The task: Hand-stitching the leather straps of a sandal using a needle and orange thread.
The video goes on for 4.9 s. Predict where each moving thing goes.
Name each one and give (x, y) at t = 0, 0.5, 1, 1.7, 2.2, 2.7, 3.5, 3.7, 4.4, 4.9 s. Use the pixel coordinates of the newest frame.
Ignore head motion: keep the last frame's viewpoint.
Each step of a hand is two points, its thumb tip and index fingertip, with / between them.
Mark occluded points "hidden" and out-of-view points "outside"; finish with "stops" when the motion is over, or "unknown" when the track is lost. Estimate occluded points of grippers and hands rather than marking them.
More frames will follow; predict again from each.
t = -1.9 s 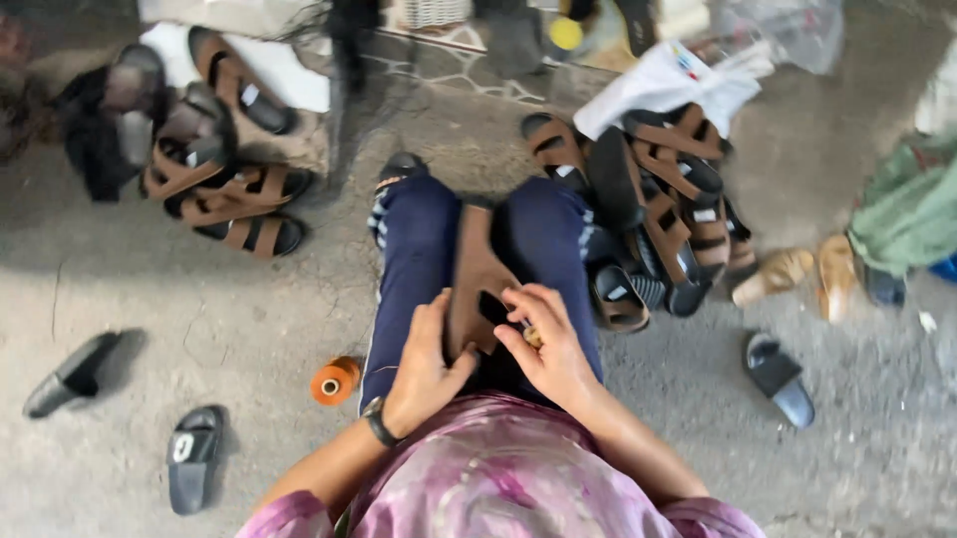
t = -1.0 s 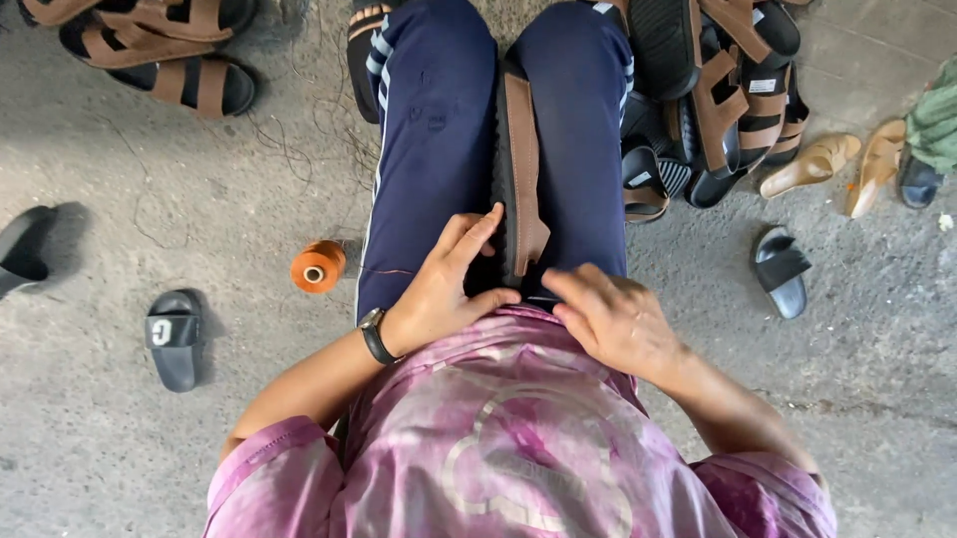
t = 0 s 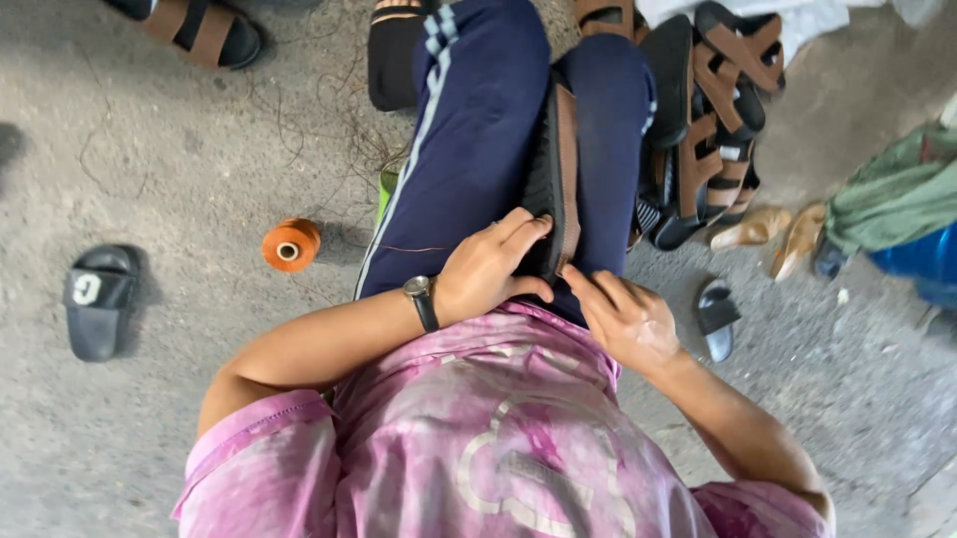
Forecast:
brown leather sandal with black sole: (556, 179) (554, 184) (545, 194) (544, 195) (545, 196) (545, 196) (548, 181) (550, 181) (543, 189) (539, 195)
wooden-handled stitching needle (awl): hidden (554, 270) (549, 284) hidden hidden (597, 313) (563, 279) (566, 281) (548, 288) (537, 293)
length of orange thread: (419, 250) (419, 250) (515, 270) (582, 274) (484, 270) (492, 265) (432, 233) (432, 228) (412, 236) (508, 282)
left hand: (548, 297)/(552, 225) (545, 290)/(545, 229) (524, 273)/(527, 261) (517, 283)/(526, 269) (364, 270)/(361, 271) (178, 183)/(182, 159) (542, 286)/(543, 233) (548, 288)/(548, 234) (533, 305)/(528, 255) (513, 291)/(516, 277)
right hand: (585, 293)/(563, 269) (549, 289)/(558, 265) (548, 295)/(558, 277) (833, 293)/(841, 284) (841, 305)/(849, 280) (611, 317)/(603, 304) (588, 294)/(559, 265) (593, 296)/(563, 264) (541, 302)/(542, 273) (535, 304)/(542, 280)

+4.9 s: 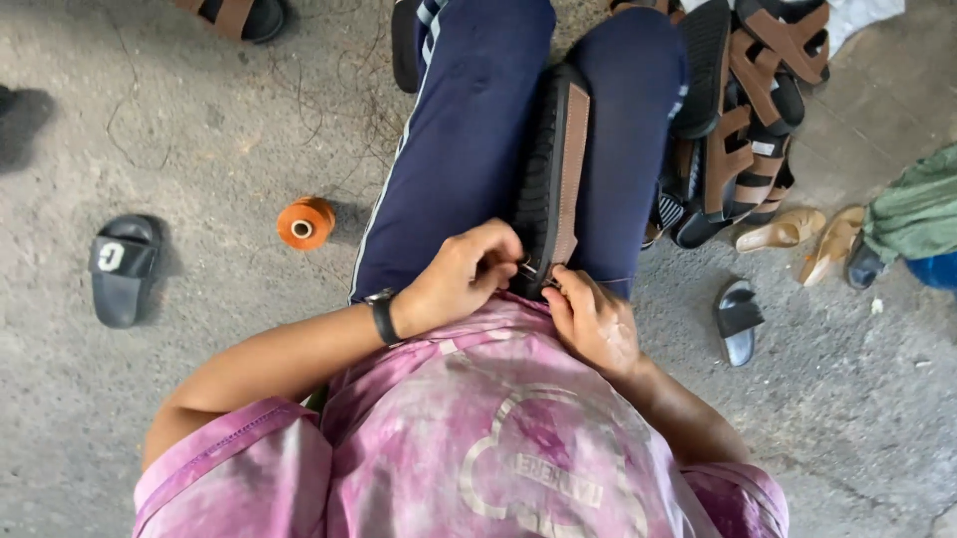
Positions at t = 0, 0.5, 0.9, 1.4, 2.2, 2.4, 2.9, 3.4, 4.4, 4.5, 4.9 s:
wooden-handled stitching needle (awl): (547, 279) (570, 291) (591, 302) (812, 386) (603, 320) (601, 309) (580, 273) (582, 273) (604, 281) (654, 303) (636, 306)
length of orange thread: (517, 266) (624, 285) (448, 257) (590, 293) (613, 223) (546, 220) (460, 193) (458, 196) (579, 272) (621, 257) (593, 285)
left hand: (522, 275)/(525, 261) (546, 285)/(539, 273) (561, 308)/(555, 309) (576, 318)/(581, 262) (573, 178)/(565, 221) (554, 123)/(540, 176) (547, 282)/(550, 223) (554, 280)/(557, 226) (562, 276)/(563, 263) (566, 278)/(574, 272) (559, 303)/(539, 300)
right hand: (545, 291)/(554, 266) (596, 308)/(564, 273) (562, 326)/(571, 288) (562, 359)/(586, 357) (584, 305)/(566, 297) (579, 292)/(565, 275) (596, 287)/(567, 255) (609, 291)/(575, 257) (639, 297)/(612, 268) (648, 309)/(610, 281) (739, 336)/(747, 306)

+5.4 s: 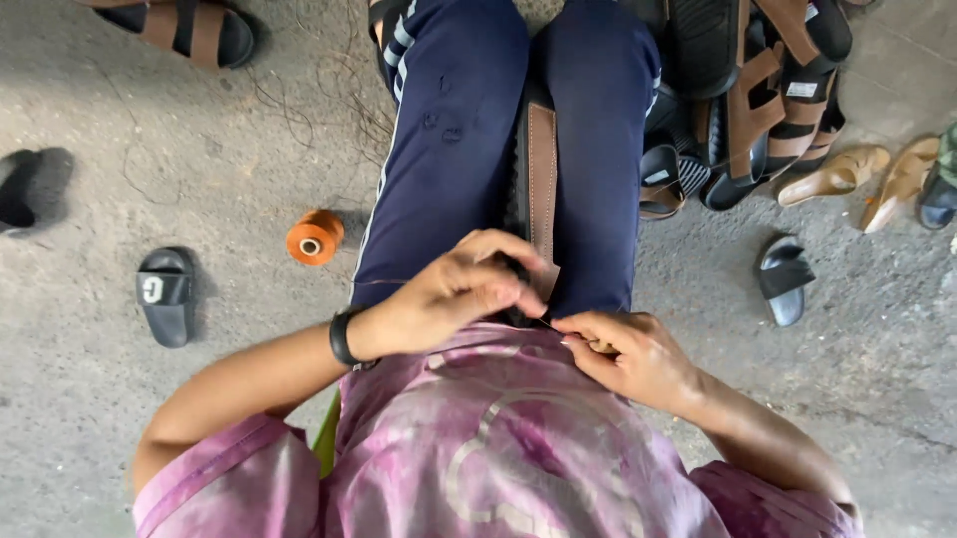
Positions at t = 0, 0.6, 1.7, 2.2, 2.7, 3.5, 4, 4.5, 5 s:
wooden-handled stitching needle (awl): (595, 344) hidden hidden (654, 318) (629, 317) (591, 316) (568, 287) (563, 288) (559, 289)
length of orange thread: (543, 320) (490, 270) (514, 317) (567, 305) (586, 308) (518, 242) (421, 220) (418, 228) (420, 234)
left hand: (518, 291)/(541, 315) (453, 210)/(465, 183) (495, 311)/(484, 312) (538, 315)/(540, 298) (533, 345)/(530, 334) (523, 130)/(531, 188) (524, 305)/(519, 253) (533, 303)/(526, 254) (536, 306)/(521, 253)
right hand: (571, 346)/(558, 318) (585, 309)/(550, 286) (537, 311)/(538, 289) (640, 339)/(590, 297) (823, 310)/(833, 302) (561, 308)/(549, 303) (582, 299)/(545, 276) (590, 300)/(552, 271) (554, 292)/(547, 262)

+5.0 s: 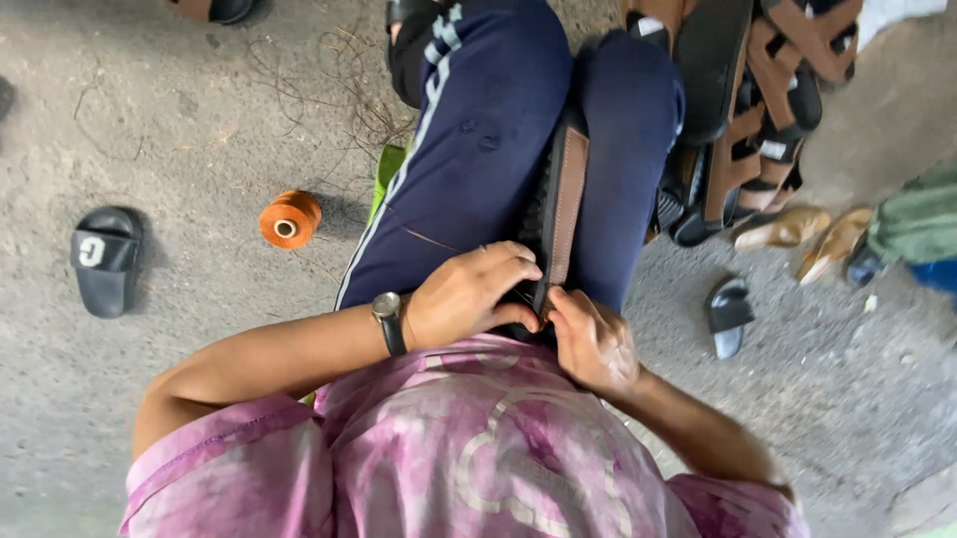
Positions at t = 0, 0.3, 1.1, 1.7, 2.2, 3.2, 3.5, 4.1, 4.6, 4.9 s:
brown leather sandal with black sole: (559, 217) (560, 221) (562, 215) (562, 246) (559, 241) (555, 217) (557, 217) (560, 211) (561, 218) (563, 231)
wooden-handled stitching needle (awl): (562, 312) (559, 312) hidden hidden hidden (600, 321) hidden hidden hidden hidden
length of orange thread: (434, 241) (419, 236) (528, 322) (575, 324) (571, 332) (536, 238) (524, 242) (436, 223) (405, 273) (387, 301)
left hand: (542, 327)/(534, 274) (539, 335)/(531, 269) (528, 347)/(506, 340) (559, 341)/(548, 319) (537, 358)/(529, 358) (565, 147)/(562, 191) (491, 176)/(500, 151) (550, 314)/(547, 266) (520, 301)/(525, 289) (535, 320)/(527, 298)
right hand: (552, 313)/(551, 284) (564, 333)/(559, 300) (554, 324)/(555, 295) (613, 354)/(581, 313) (641, 335)/(628, 320) (570, 319)/(557, 315) (596, 310)/(568, 289) (573, 315)/(553, 291) (554, 317)/(557, 291) (578, 329)/(565, 299)

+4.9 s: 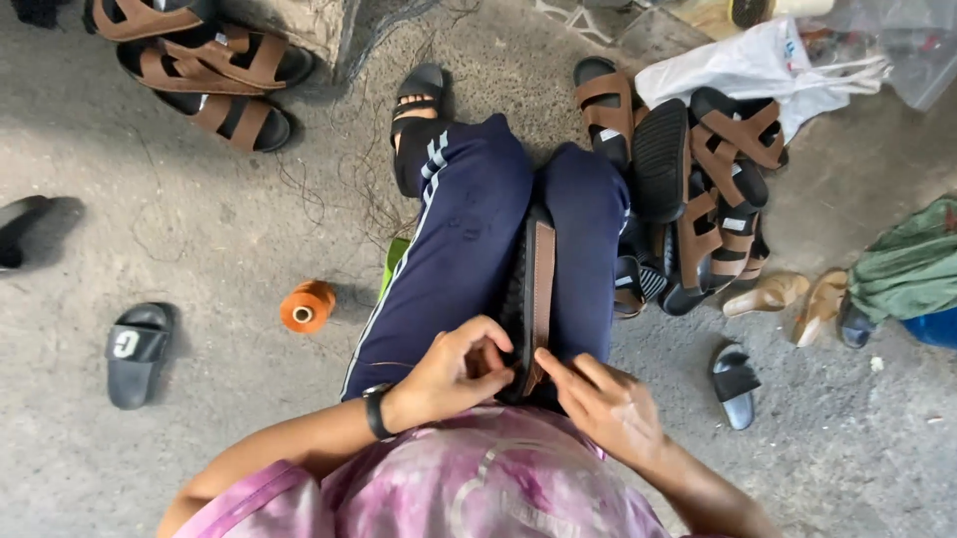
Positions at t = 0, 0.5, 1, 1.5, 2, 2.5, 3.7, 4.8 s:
wooden-handled stitching needle (awl): hidden (559, 374) (575, 380) (591, 387) hidden hidden hidden hidden
length of orange thread: (389, 363) (541, 373) (563, 353) (545, 352) (517, 320) (425, 293) (418, 350) (568, 363)
left hand: (515, 375)/(506, 355) (538, 395)/(522, 398) (528, 387)/(510, 345) (542, 290)/(546, 324) (502, 286)/(498, 250) (525, 359)/(522, 318) (543, 362)/(559, 350) (529, 416)/(522, 385)
right hand: (556, 385)/(541, 356) (568, 391)/(560, 378) (696, 388)/(659, 354) (564, 381)/(550, 374) (575, 360)/(543, 340) (579, 362)/(545, 340) (610, 395)/(572, 368) (690, 364)/(662, 337)

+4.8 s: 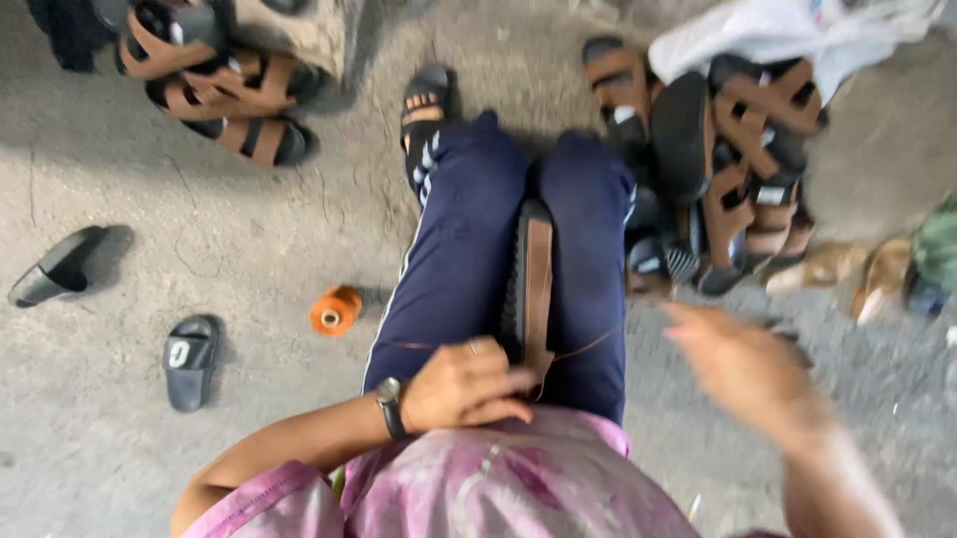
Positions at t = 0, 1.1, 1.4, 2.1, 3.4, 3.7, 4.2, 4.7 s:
wooden-handled stitching needle (awl): hidden hidden hidden (547, 347) (568, 363) (572, 358) (580, 349) (590, 349)
length of orange thread: (574, 351) (509, 326) (423, 290) (423, 303) (430, 334) (592, 349) (549, 343) (516, 281)
left hand: (530, 408)/(523, 377) (483, 297)/(488, 259) (521, 358)/(515, 311) (531, 368)/(516, 320) (537, 388)/(523, 385) (533, 389)/(513, 390) (521, 351)/(498, 341) (515, 188)/(511, 241)
right hand: (710, 346)/(678, 318) (579, 352)/(544, 334) (579, 351)/(541, 332) (547, 357)/(546, 340) (586, 370)/(577, 361) (769, 335)/(778, 322) (578, 382)/(571, 317) (561, 341)/(551, 337)

